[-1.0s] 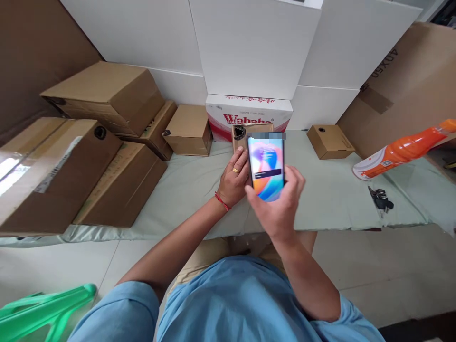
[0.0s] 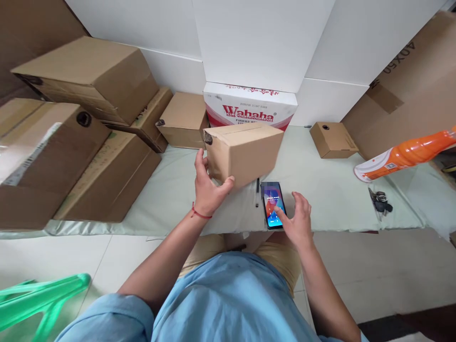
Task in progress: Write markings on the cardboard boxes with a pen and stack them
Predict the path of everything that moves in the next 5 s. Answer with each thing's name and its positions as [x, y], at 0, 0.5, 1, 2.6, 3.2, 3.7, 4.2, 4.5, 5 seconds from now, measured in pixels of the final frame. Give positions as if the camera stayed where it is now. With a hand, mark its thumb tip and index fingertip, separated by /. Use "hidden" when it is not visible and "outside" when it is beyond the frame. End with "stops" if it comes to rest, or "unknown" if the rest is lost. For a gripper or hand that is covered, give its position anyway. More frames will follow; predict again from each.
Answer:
plain brown cardboard box: [244, 154] [279, 209] [343, 179] [351, 174] stops
black smartphone: [273, 204] [271, 197] [270, 189] stops
long taped cardboard box with white label: [44, 161] [44, 161] [44, 161] [155, 176] [222, 178] [229, 177] [203, 209] [229, 213] [216, 212]
left hand: [232, 176]/[205, 149] [241, 188]/[253, 178] [248, 180]/[251, 176] [169, 219]/[88, 190] [210, 230]/[206, 210] [244, 260]/[252, 226] [156, 229]/[159, 197] [186, 276]/[177, 230] [185, 211]/[188, 202]
right hand: [277, 206]/[291, 192] [314, 238]/[312, 200] [360, 201]/[350, 198] [337, 206]/[346, 206] [253, 221]/[263, 195] [272, 199]/[267, 198] [283, 211]/[273, 212] [293, 204]/[287, 210] [282, 212]/[275, 205]

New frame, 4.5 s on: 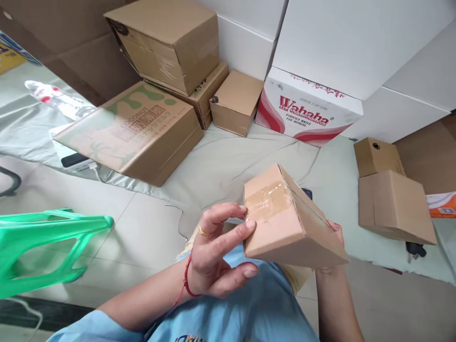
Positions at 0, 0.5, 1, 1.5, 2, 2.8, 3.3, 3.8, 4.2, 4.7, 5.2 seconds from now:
black smartphone: [307, 194] [307, 194] [307, 194] [307, 194] [307, 194] [307, 194] [307, 194] [307, 194] [308, 212] [322, 212] [330, 212]
long taped cardboard box with white label: [291, 219] [280, 214] [306, 239] [317, 205] [283, 200] [261, 189] [257, 204] [288, 203] [282, 201] [291, 205] [294, 200]
left hand: [247, 271]/[252, 225] [228, 197]/[227, 187] [233, 190]/[236, 198] [242, 194]/[236, 198] [205, 173]/[213, 188] [186, 182]/[204, 190] [159, 169]/[190, 180] unknown
right hand: [326, 219]/[317, 223] [322, 226]/[311, 216] [333, 253]/[318, 223] [357, 219]/[332, 225] [321, 212]/[305, 216] [304, 220]/[306, 204] [286, 237]/[302, 209] [286, 258]/[290, 229] [295, 228]/[318, 216] [307, 224]/[331, 215] [293, 197]/[296, 191]

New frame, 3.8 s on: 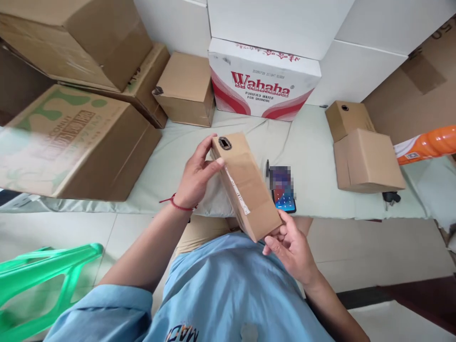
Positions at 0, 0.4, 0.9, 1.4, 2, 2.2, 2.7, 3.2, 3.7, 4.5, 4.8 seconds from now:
black smartphone: [283, 189] [283, 188] [296, 185] [292, 185] stops
black and clear pen: [268, 171] [268, 171] [268, 171] [269, 171] [310, 148] [273, 137] [257, 135] [251, 134] [250, 136] [250, 136] [254, 135]
right hand: [265, 238]/[269, 209] [277, 207]/[298, 191] [291, 200]/[311, 186] [272, 177]/[275, 171] [309, 145]/[309, 144] [273, 121]/[272, 133] [251, 138]/[251, 142] [247, 136]/[247, 141] [245, 139]/[246, 143] [245, 137]/[246, 142] [250, 136]/[250, 141]

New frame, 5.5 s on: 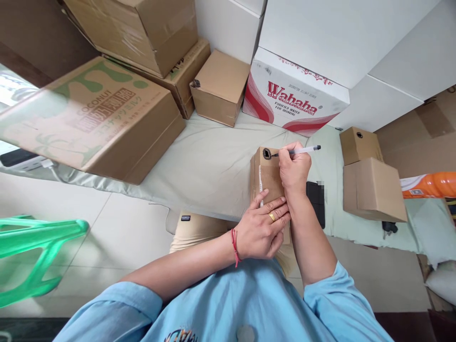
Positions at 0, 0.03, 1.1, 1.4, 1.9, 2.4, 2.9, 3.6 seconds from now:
black smartphone: [316, 203] [316, 203] [316, 203] [316, 203] [317, 199] [314, 202] [316, 194] [285, 177]
long taped cardboard box with white label: [266, 187] [266, 187] [268, 188] [275, 189] [283, 187] [285, 187] [283, 189] [267, 178]
black and clear pen: [296, 151] [296, 151] [304, 154] [303, 181] [294, 190] stops
left hand: [281, 232]/[294, 218] [281, 232]/[294, 218] [282, 232]/[294, 218] [286, 251]/[293, 218] [277, 247]/[293, 223] [279, 248]/[294, 223] [279, 249]/[294, 223] [278, 241]/[292, 228]
right hand: [282, 151]/[282, 155] [282, 151]/[282, 155] [290, 149]/[288, 152] [301, 177]/[299, 168] [306, 206]/[330, 204] [301, 209]/[319, 209] [300, 202]/[316, 198] [260, 194]/[289, 180]

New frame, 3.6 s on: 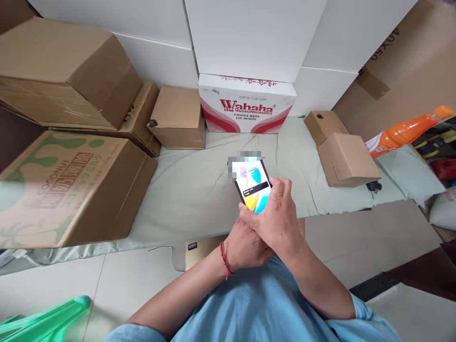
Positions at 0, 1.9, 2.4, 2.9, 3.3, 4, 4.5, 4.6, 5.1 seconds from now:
black smartphone: [252, 182] [300, 196] stops
long taped cardboard box with white label: [239, 188] [361, 131] [353, 121] [348, 115] stops
brown cardboard box with torn black corner: [177, 117] [177, 117] [177, 117] [177, 117] [177, 117] [179, 116] [184, 126] [185, 127] [191, 141]
left hand: [276, 238]/[284, 222] [236, 214]/[238, 210] [239, 214]/[244, 210] [234, 215]/[238, 209] [184, 180]/[158, 167] [188, 130]/[150, 125] unknown
right hand: [244, 203]/[264, 181] [376, 143]/[373, 137] [365, 132]/[368, 127] [351, 139]/[362, 131] [269, 218]/[262, 218] [274, 225]/[268, 224] [244, 167]/[240, 159] [232, 159]/[228, 147] [211, 173]/[214, 159]

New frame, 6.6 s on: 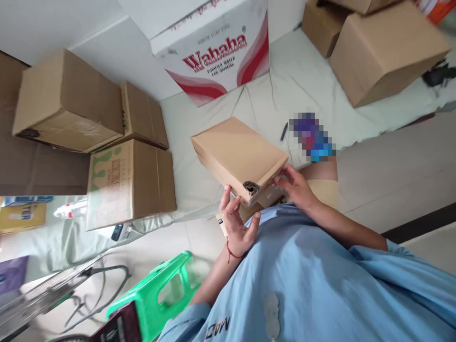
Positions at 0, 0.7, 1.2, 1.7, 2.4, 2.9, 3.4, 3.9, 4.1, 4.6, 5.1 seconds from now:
brown cardboard box with torn black corner: [239, 160] [228, 141] [224, 146] [221, 151] [232, 138] [220, 139] [227, 133] [213, 147] [202, 154] [179, 160] [203, 154]
left hand: [257, 214]/[238, 197] [245, 189]/[222, 174] [238, 186]/[218, 171] [234, 188]/[210, 173] [254, 202]/[245, 176] [240, 178]/[222, 151] [231, 186]/[206, 164] [221, 195]/[211, 186] [215, 197]/[207, 188] [193, 197]/[183, 193] [196, 203]/[186, 190]
right hand: [273, 179]/[273, 173] [276, 155]/[279, 146] [275, 161]/[279, 157] [274, 166]/[276, 162] [285, 138]/[294, 143] [275, 142]/[279, 142] [278, 145]/[280, 137] [265, 152]/[267, 141] [264, 160]/[259, 142] [255, 178]/[231, 156] [269, 155]/[270, 134]

